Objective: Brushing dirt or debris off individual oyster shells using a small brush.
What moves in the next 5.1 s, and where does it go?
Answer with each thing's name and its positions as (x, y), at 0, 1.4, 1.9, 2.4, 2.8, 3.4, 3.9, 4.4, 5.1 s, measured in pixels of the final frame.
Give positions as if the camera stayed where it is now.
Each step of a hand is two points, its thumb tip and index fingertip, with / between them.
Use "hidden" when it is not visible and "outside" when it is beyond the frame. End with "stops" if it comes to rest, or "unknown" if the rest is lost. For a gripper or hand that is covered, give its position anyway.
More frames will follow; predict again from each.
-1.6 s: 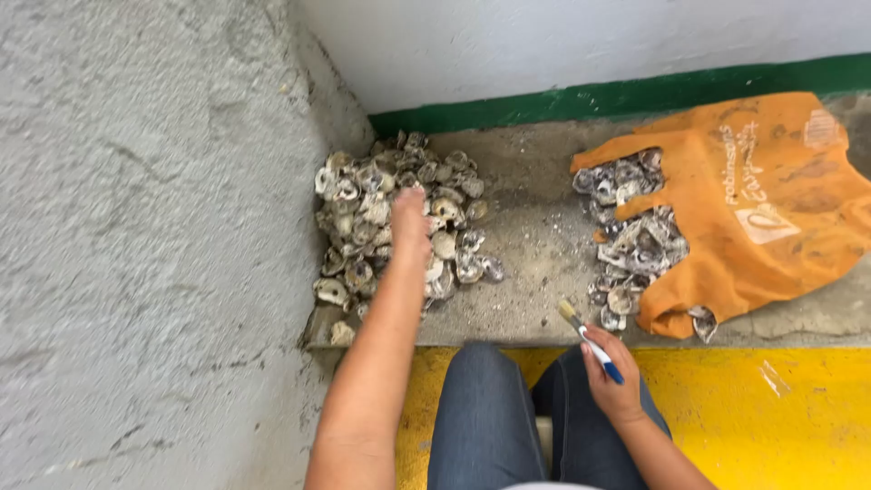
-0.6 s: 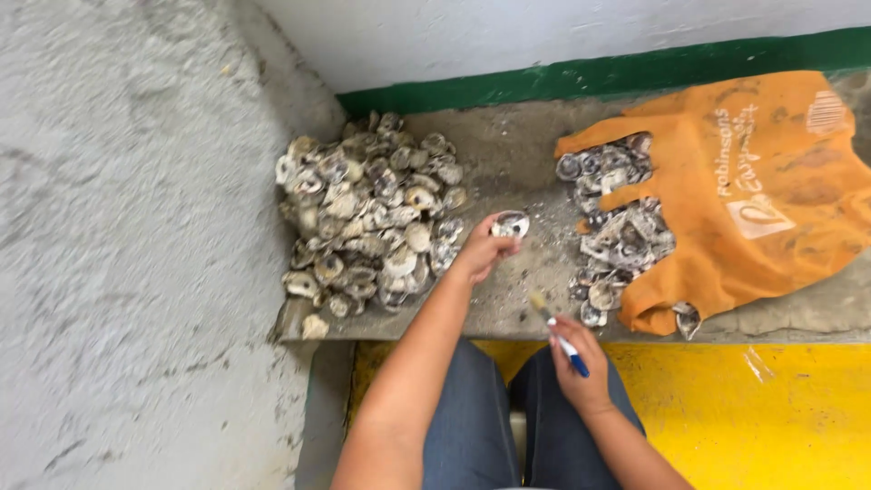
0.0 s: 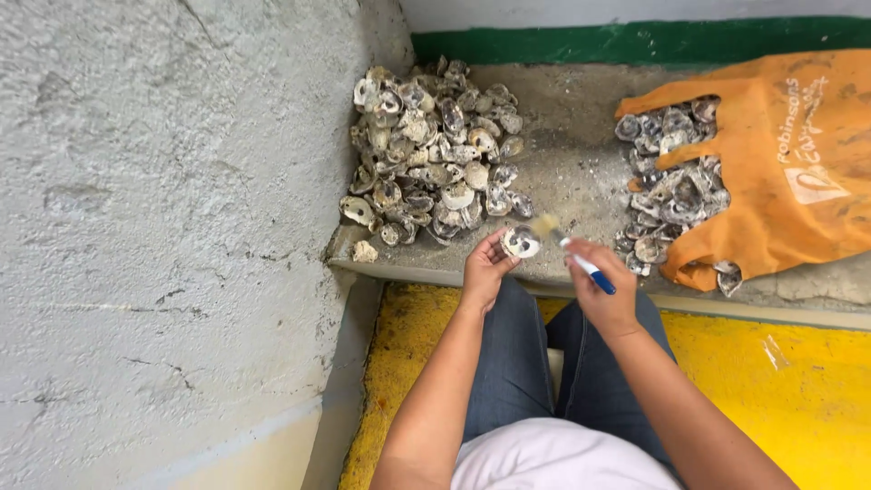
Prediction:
small paintbrush with white and blue handle: (576, 255) (551, 258) (549, 262) (570, 253) (549, 261) (563, 257) (551, 261) (567, 255) (545, 265)
right hand: (569, 259)/(569, 250) (545, 263)/(544, 252) (541, 267)/(540, 256) (561, 254)/(563, 241) (541, 265)/(542, 255) (558, 261)/(558, 248) (542, 268)/(543, 253) (559, 257)/(559, 245) (536, 271)/(536, 259)

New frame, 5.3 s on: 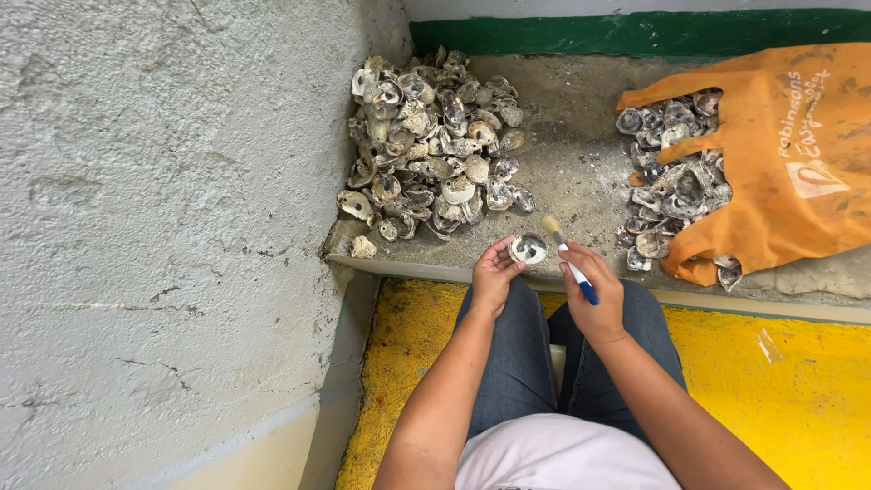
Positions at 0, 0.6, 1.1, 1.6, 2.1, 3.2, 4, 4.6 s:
small paintbrush with white and blue handle: (570, 261) (575, 262) (565, 259) (567, 271) (598, 252) (601, 251) (606, 253) (617, 243)
left hand: (523, 263)/(514, 237) (523, 264)/(515, 238) (523, 265)/(513, 237) (523, 265)/(514, 239) (512, 250)/(516, 237) (505, 245)/(513, 241) (532, 252)/(523, 217) (522, 252)/(531, 218)
right hand: (560, 266)/(559, 254) (567, 262)/(569, 251) (560, 261)/(559, 253) (560, 271)/(560, 265) (589, 257)/(591, 243) (597, 250)/(594, 242) (599, 255)/(597, 245) (610, 245)/(610, 234)

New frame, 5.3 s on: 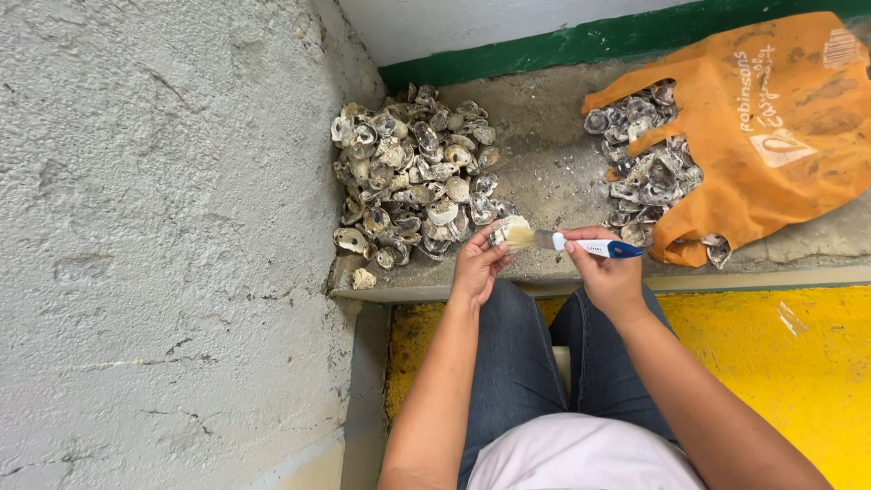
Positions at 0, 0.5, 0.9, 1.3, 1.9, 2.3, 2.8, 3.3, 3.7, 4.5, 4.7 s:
small paintbrush with white and blue handle: (573, 242) (572, 244) (564, 246) (571, 244) (572, 244) (572, 239) (579, 242) (561, 254) (572, 248) (553, 250) (569, 243)
white oyster shell with dark inner spot: (509, 231) (499, 242) (497, 244) (501, 242) (503, 242) (500, 245) (499, 239) (500, 237) (498, 240) stops
left hand: (504, 248)/(500, 224) (509, 257)/(502, 225) (507, 257)/(502, 234) (506, 254)/(501, 222) (503, 252)/(507, 229) (511, 255)/(502, 236) (485, 236)/(487, 217) (480, 233)/(488, 223) (480, 235)/(489, 223) (499, 255)/(480, 205) (497, 252)/(478, 202)
right hand: (568, 245)/(566, 238) (566, 247)/(563, 238) (559, 249)/(556, 241) (563, 248)/(560, 238) (565, 246)/(563, 236) (569, 240)/(567, 231) (572, 248)/(572, 239) (555, 262)/(552, 254) (567, 252)/(564, 243) (548, 256)/(544, 248) (565, 242)/(563, 234)

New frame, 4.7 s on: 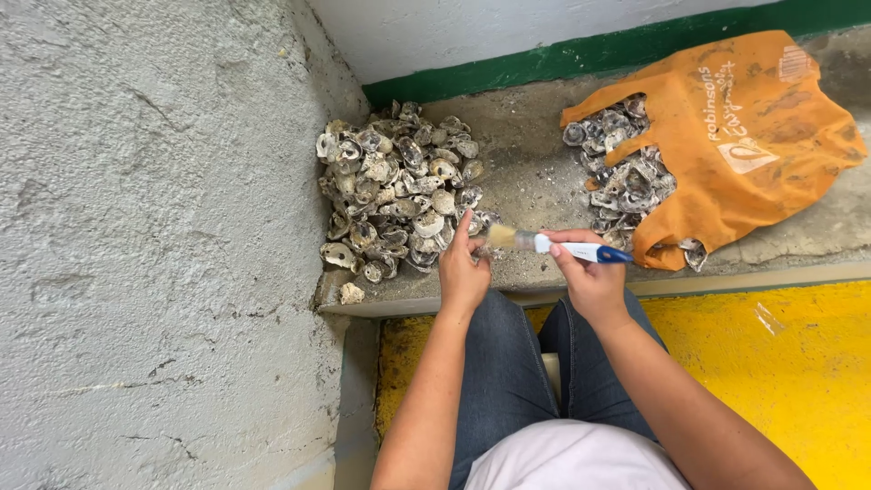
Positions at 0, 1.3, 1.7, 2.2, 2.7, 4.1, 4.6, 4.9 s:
small paintbrush with white and blue handle: (558, 246) (559, 245) (559, 248) (577, 241) (570, 251) (564, 247) (571, 243) (563, 245)
left hand: (487, 258)/(467, 208) (494, 259)/(488, 228) (499, 253)/(484, 230) (495, 248)/(483, 217) (477, 238)/(481, 222) (501, 253)/(493, 226) (494, 253)/(459, 202) (497, 251)/(458, 201)
right hand: (553, 246)/(551, 238) (554, 248)/(551, 240) (557, 249)/(554, 240) (572, 246)/(572, 237) (562, 255)/(561, 245) (561, 250)/(560, 241) (564, 246)/(564, 236) (556, 249)/(556, 237)

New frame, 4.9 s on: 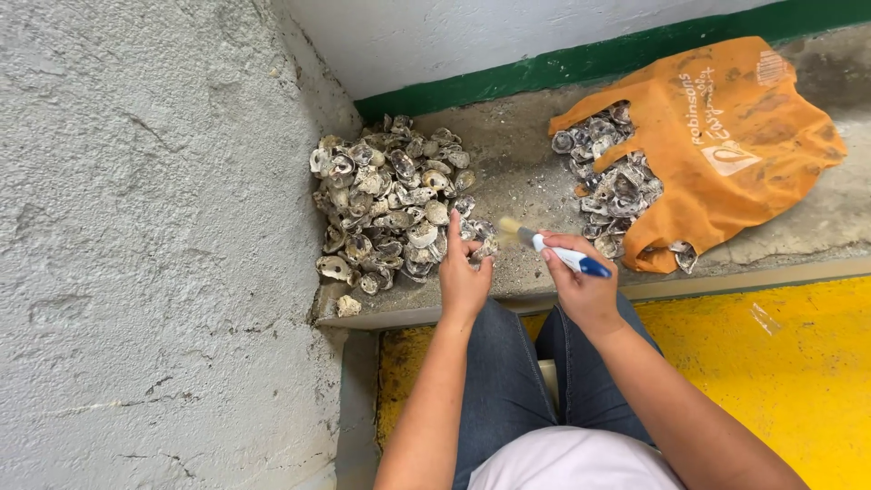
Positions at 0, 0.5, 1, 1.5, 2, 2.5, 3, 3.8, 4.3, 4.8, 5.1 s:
small paintbrush with white and blue handle: (551, 249) (545, 245) (559, 253) (546, 260) (548, 257) (572, 238) (537, 267) (517, 266) (534, 252) (521, 264) (509, 285)
white oyster shell with dark inner spot: (482, 250) (479, 246) (488, 244) (488, 239) (487, 234) (485, 240) (480, 242) (473, 246) (466, 246) (477, 243) (479, 241)
left hand: (488, 257)/(448, 209) (492, 253)/(484, 234) (474, 243)/(477, 230) (469, 239)/(473, 233) (475, 244)/(475, 228) (490, 260)/(479, 238) (459, 252)/(466, 234) (451, 254)/(480, 242) (455, 254)/(483, 242) (455, 250)/(487, 240) (452, 244)/(482, 243)
right hand: (545, 253)/(544, 242) (542, 250)/(538, 242) (551, 259)/(548, 249) (540, 267)/(538, 258) (545, 263)/(545, 253) (566, 241)/(564, 234) (532, 273)/(529, 263) (511, 277)/(507, 263) (528, 262)/(524, 247) (516, 273)/(513, 263) (505, 295)/(500, 284)

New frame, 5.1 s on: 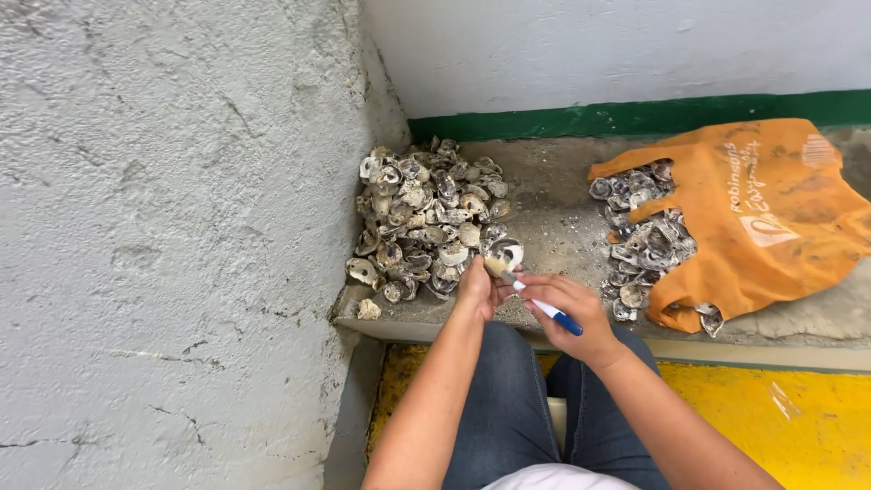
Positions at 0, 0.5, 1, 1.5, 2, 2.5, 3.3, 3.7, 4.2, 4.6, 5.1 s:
small paintbrush with white and blue handle: (532, 297) (568, 271) (572, 253) (572, 254) (594, 254) (564, 269) (575, 260) (569, 265) (562, 263) (560, 263) (562, 271)
left hand: (477, 255)/(505, 260) (487, 242)/(517, 252) (494, 243)/(522, 252) (519, 269)/(511, 247) (504, 267)/(503, 253) (490, 258)/(496, 254) (504, 264)/(496, 255) (510, 265)/(504, 246) (503, 261)/(501, 247) (500, 261)/(496, 249) (493, 260)/(491, 247)
right hand: (527, 306)/(524, 294) (559, 274)/(559, 263) (565, 260)/(563, 247) (570, 253)/(566, 246) (592, 251)/(593, 247) (561, 270)/(558, 264) (573, 264)/(571, 254) (566, 266)/(564, 260) (557, 268)/(556, 260) (557, 271)/(557, 261) (558, 277)/(558, 267)

